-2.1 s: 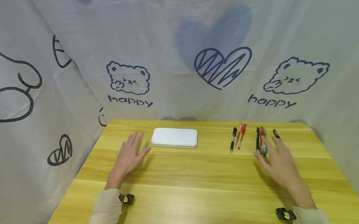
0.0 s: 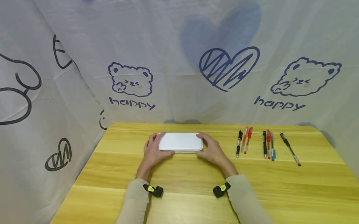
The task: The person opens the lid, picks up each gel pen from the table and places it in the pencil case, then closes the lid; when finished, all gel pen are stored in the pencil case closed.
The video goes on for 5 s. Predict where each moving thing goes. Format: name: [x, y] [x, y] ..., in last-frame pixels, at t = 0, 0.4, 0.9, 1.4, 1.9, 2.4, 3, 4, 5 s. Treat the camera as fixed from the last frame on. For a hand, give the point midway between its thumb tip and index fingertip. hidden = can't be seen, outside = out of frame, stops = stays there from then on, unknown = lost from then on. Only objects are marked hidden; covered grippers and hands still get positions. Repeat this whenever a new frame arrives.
right hand: [195, 142] [195, 142] [193, 141] [196, 141] [198, 137] [198, 138] [198, 137] [250, 131] [284, 147]

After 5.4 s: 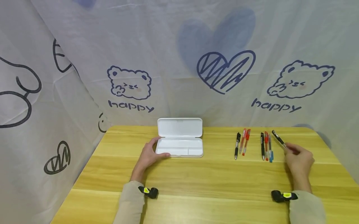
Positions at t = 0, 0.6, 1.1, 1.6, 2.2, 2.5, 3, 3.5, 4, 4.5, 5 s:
black-capped clear gel pen: [283, 144] [251, 136] [221, 137] [195, 137] [179, 143] stops
right hand: [279, 144] [250, 138] [222, 137] [197, 137] [181, 141] [181, 142] [186, 137] [212, 131] [242, 132] [263, 139] [265, 146]

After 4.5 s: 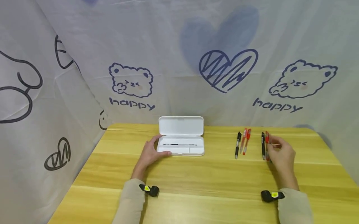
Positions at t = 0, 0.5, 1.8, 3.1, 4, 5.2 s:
blue gel pen: [271, 146] [271, 146] [250, 136] [188, 135] [181, 142] [181, 140]
right hand: [264, 139] [266, 146] [249, 138] [190, 135] [185, 138] [243, 132]

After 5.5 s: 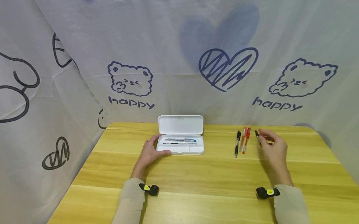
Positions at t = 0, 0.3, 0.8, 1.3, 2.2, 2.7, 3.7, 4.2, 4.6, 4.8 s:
red gel pen: [264, 140] [264, 140] [264, 143] [265, 142] [234, 134] [213, 138] [182, 138] [181, 141] stops
right hand: [254, 133] [261, 138] [261, 144] [264, 143] [237, 138] [217, 139] [188, 137] [186, 138] [189, 137] [192, 135]

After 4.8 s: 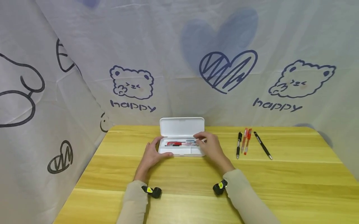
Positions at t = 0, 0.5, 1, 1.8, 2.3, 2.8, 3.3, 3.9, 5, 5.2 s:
solid black gel pen: [263, 145] [263, 145] [263, 145] [263, 145] [263, 145] [262, 142] [247, 136] [219, 140] [187, 136] [187, 138]
right hand: [194, 137] [210, 136] [231, 135] [257, 139] [260, 147] [259, 145] [248, 141] [223, 143] [194, 135] [192, 136]

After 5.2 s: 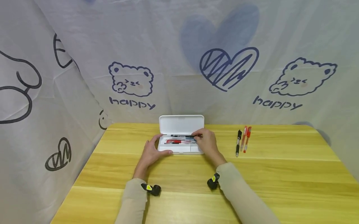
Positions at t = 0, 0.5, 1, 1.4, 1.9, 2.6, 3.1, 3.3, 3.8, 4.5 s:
red gel pen: [247, 139] [247, 139] [247, 139] [247, 139] [247, 139] [247, 139] [252, 139] [253, 138] [250, 135] [222, 131]
right hand: [192, 134] [191, 135] [193, 134] [201, 132] [221, 132] [244, 138] [246, 141] [249, 142] [249, 141] [226, 137]

